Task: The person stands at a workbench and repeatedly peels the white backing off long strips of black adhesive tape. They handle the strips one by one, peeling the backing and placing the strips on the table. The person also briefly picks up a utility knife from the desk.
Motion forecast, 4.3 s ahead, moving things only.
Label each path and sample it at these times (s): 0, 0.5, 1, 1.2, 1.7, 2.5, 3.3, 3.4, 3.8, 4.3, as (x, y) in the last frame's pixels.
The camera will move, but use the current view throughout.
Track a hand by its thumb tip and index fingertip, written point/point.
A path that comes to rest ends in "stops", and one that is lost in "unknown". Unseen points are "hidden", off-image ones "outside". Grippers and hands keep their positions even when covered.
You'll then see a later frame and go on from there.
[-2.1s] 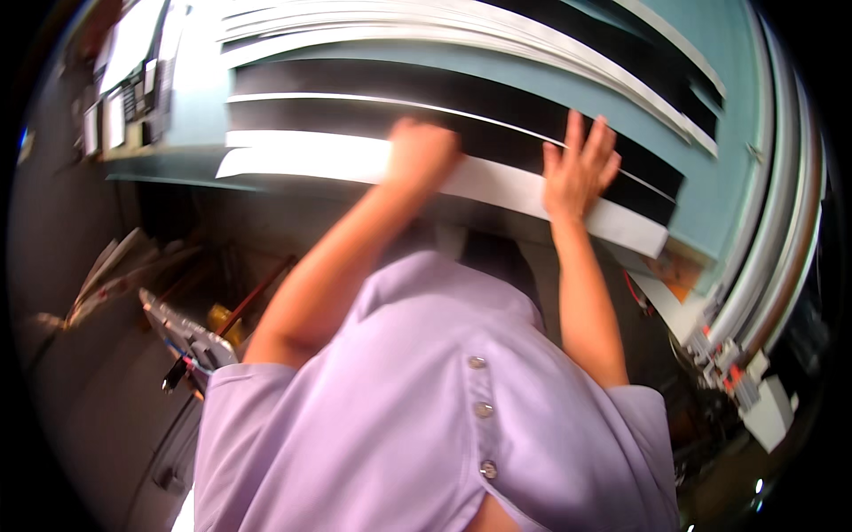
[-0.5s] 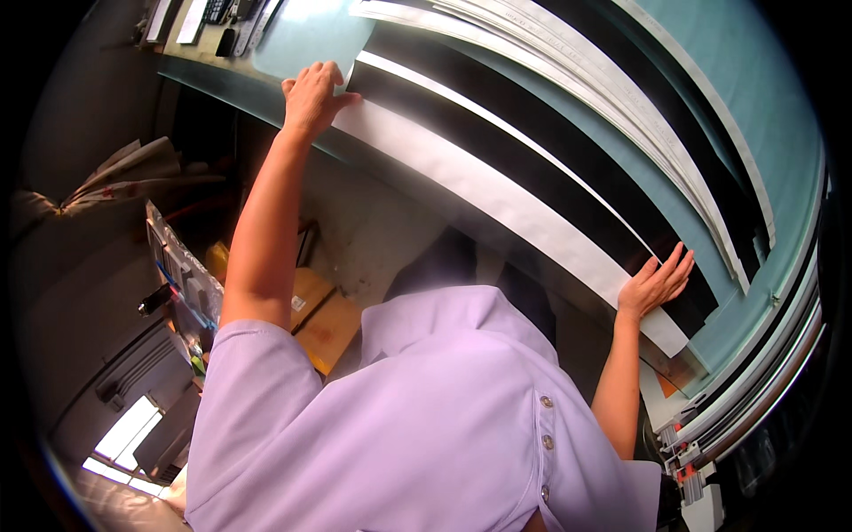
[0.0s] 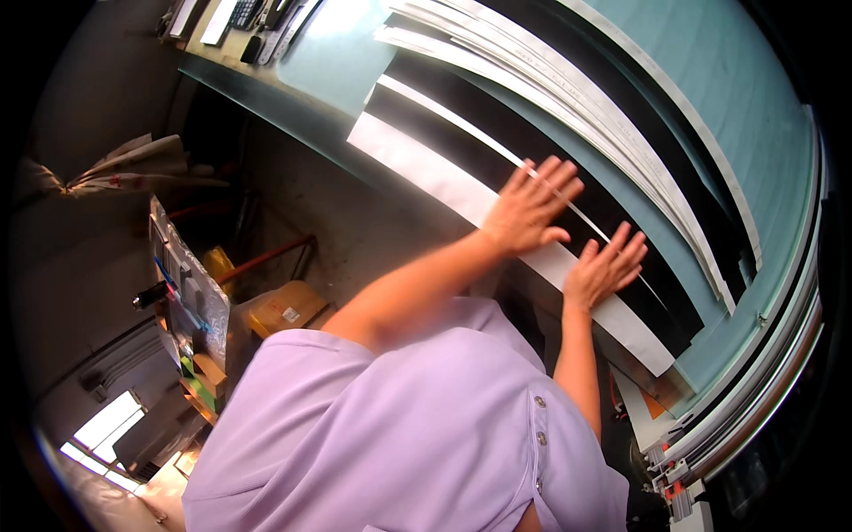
black tape strip with white edge: (513, 177) (522, 213) (551, 216) (575, 200) (592, 205) (631, 240) stops
white-backed black tape strip: (486, 207) (516, 223) (575, 263) (602, 265) (643, 273) (680, 288) stops
black tape strip with white edge: hidden hidden hidden hidden (648, 141) (651, 284) (630, 273) (629, 276) (706, 374) (706, 374)
white-backed black tape strip: hidden hidden hidden hidden hidden (684, 118) (688, 126) (698, 134) (569, 163) (509, 210)
left hand: (570, 236)/(574, 178) (421, 101)/(408, 54) (481, 149)/(501, 100) (520, 163)/(541, 123) (539, 155)/(560, 122) (534, 237)/(549, 233) (502, 229)/(524, 218) (503, 225)/(525, 212) (597, 306)/(636, 295) (610, 301)/(602, 294)
right hand: (598, 239)/(630, 227) (671, 327)/(694, 328) (632, 290)/(670, 274) (628, 255)/(653, 246) (687, 235)/(689, 229) (744, 267)/(745, 265) (756, 254)/(757, 256) (766, 260)/(765, 264) (628, 345)/(634, 349) (629, 346)/(643, 337)

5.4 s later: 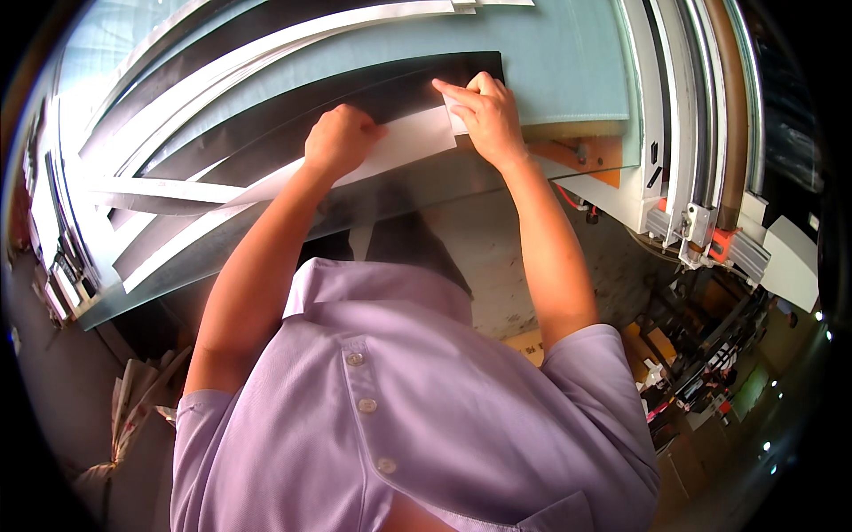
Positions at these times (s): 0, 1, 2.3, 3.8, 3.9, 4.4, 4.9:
black tape strip with white edge: (286, 149) (274, 144) (269, 152) hidden hidden (195, 187) (198, 177)
white-backed black tape strip: (280, 182) (284, 184) (297, 184) (249, 196) (248, 195) (236, 204) (227, 203)
left hand: (381, 129)/(368, 133) (290, 174)/(278, 183) (290, 168)/(278, 179) (135, 233)/(133, 239) (136, 232)/(132, 238) (138, 243)/(126, 249) (195, 174)/(165, 158)
right hand: (455, 107)/(435, 83) (445, 110)/(441, 86) (404, 82)/(431, 36) unknown

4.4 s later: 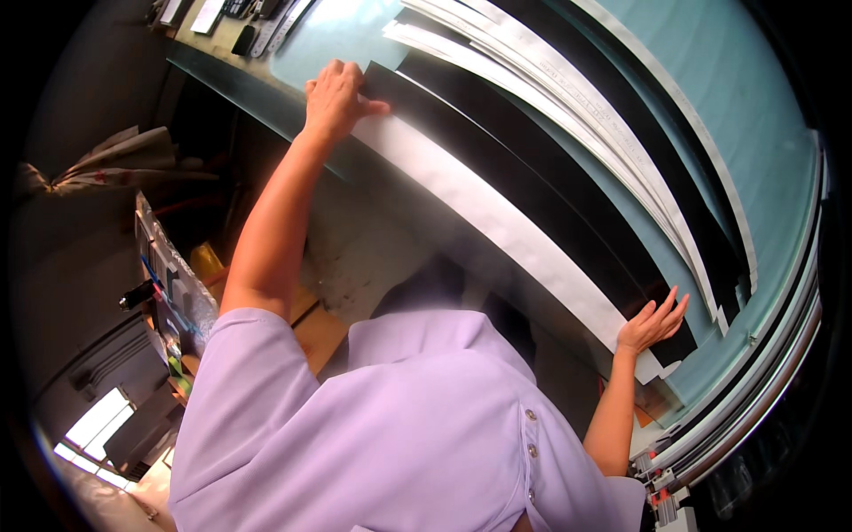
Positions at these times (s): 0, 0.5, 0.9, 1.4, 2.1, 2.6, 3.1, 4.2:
black tape strip with white edge: (513, 173) (517, 161) (512, 187) (530, 211) (567, 201) (596, 199) stops
white-backed black tape strip: (490, 206) (484, 194) (491, 218) (517, 245) (557, 237) (590, 248) stops
black tape strip with white edge: hidden hidden hidden hidden (641, 152) (624, 229) (575, 278) (600, 303)
white-backed black tape strip: hidden hidden hidden hidden hidden hidden (690, 137) (579, 314)
left hand: (382, 103)/(360, 85) (572, 207)/(570, 154) (425, 78)/(406, 30) (432, 82)/(431, 40) (567, 183)/(582, 160) (603, 211)/(627, 202) (537, 271)/(563, 264) (604, 357)/(603, 350)
right hand: (657, 301)/(678, 285) (562, 206)/(599, 190) (657, 314)/(684, 314) (658, 315)/(685, 313) (688, 262)/(695, 259) (659, 323)/(662, 324) (742, 268)/(745, 265) (642, 375)/(646, 368)

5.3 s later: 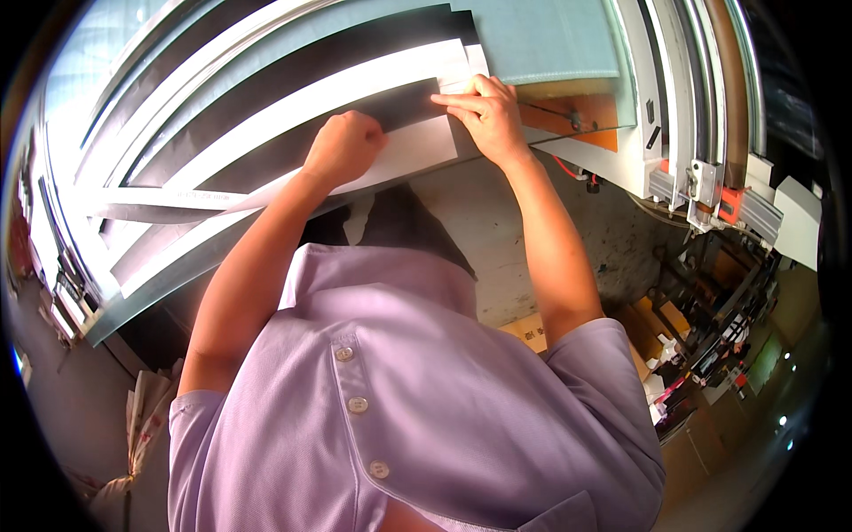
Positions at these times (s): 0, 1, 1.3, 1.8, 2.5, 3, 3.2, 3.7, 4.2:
black tape strip with white edge: (282, 157) (282, 157) (284, 157) (294, 156) (266, 156) (257, 163) (238, 178) (229, 190) (237, 188)
white-backed black tape strip: (273, 193) (269, 197) (277, 201) (282, 203) (280, 199) (268, 200) (249, 204) (203, 238) (204, 241)
left hand: (378, 138)/(376, 142) (281, 178)/(270, 186) (286, 180)/(276, 186) (285, 179)/(278, 187) (290, 173)/(278, 180) (300, 167)/(287, 177) (297, 175)/(277, 183) (138, 275)/(137, 278) (143, 269)/(141, 274)
right hand: (448, 111)/(434, 97) (451, 117)/(444, 97) (457, 116)/(449, 97) (460, 115)/(452, 96) (274, 141)/(264, 101) (374, 82)/(394, 34) (304, 119)/(305, 72) (308, 112)/(312, 67) (324, 107)/(327, 62)

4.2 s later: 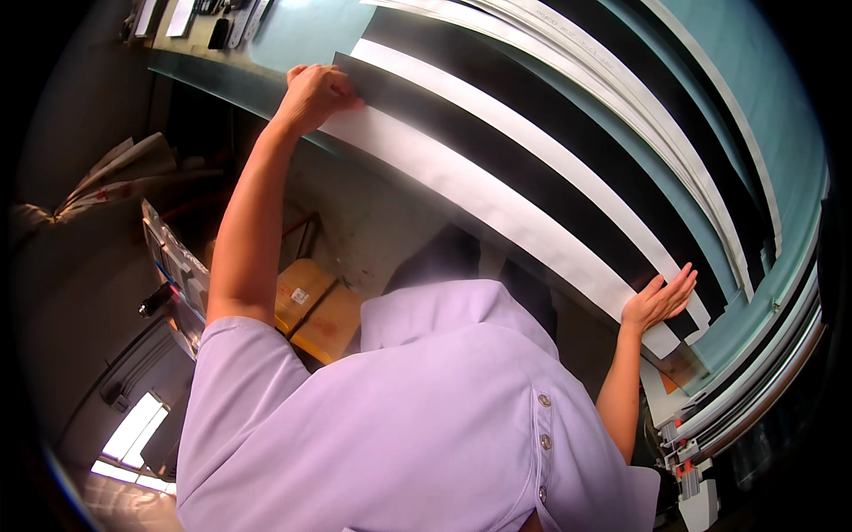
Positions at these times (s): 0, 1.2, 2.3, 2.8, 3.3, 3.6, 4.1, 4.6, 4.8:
black tape strip with white edge: (509, 166) (512, 150) (549, 188) (595, 157) (598, 170) (625, 174) stops
white-backed black tape strip: (490, 201) (488, 191) (537, 225) (584, 197) (593, 212) (635, 232) stops
black tape strip with white edge: hidden hidden hidden hidden (653, 98) (668, 120) (612, 233) (565, 210) (567, 209)
left hand: (356, 102)/(344, 102) (558, 182)/(561, 128) (487, 132)/(496, 117) (539, 181)/(599, 123) (577, 162)/(601, 127) (631, 160)/(671, 131) (539, 201)/(570, 192) (520, 208)/(551, 192) (525, 219)/(553, 190)
right hand: (662, 274)/(690, 263) (550, 179)/(586, 155) (642, 267)/(658, 271) (634, 269)/(679, 220) (715, 214)/(717, 217) (723, 224)/(725, 230) (689, 289)/(694, 289) (759, 227)/(762, 217) (763, 226)/(763, 223)

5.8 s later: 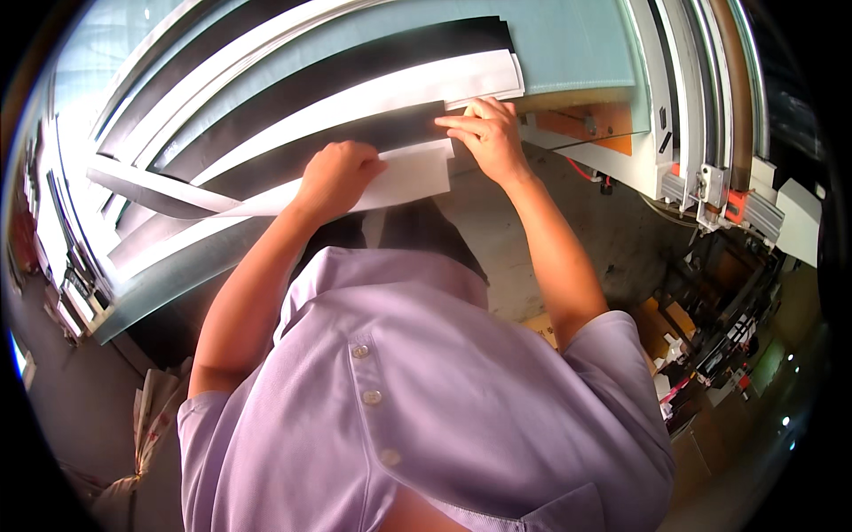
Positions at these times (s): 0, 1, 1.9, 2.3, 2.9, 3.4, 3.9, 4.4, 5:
black tape strip with white edge: (280, 166) (288, 166) (278, 160) (282, 161) (273, 160) (278, 159) (238, 188) (224, 197) (236, 189)
white-backed black tape strip: (266, 202) (281, 196) (275, 204) (283, 203) (281, 202) (284, 203) (235, 230) (209, 245) (212, 242)
left hand: (378, 166)/(368, 171) (385, 153)/(378, 156) (299, 180)/(288, 188) (300, 179)/(290, 188) (305, 175)/(294, 184) (311, 174)/(298, 185) (183, 257)/(177, 258) (150, 270)/(150, 272) (153, 266)/(145, 269)
right hand: (450, 135)/(439, 123) (446, 132)/(438, 120) (450, 139)/(446, 121) (454, 138)/(447, 122) (308, 143)/(297, 114) (422, 91)/(451, 46) (336, 117)/(345, 71) (343, 115)/(357, 67) (350, 111)/(358, 66)

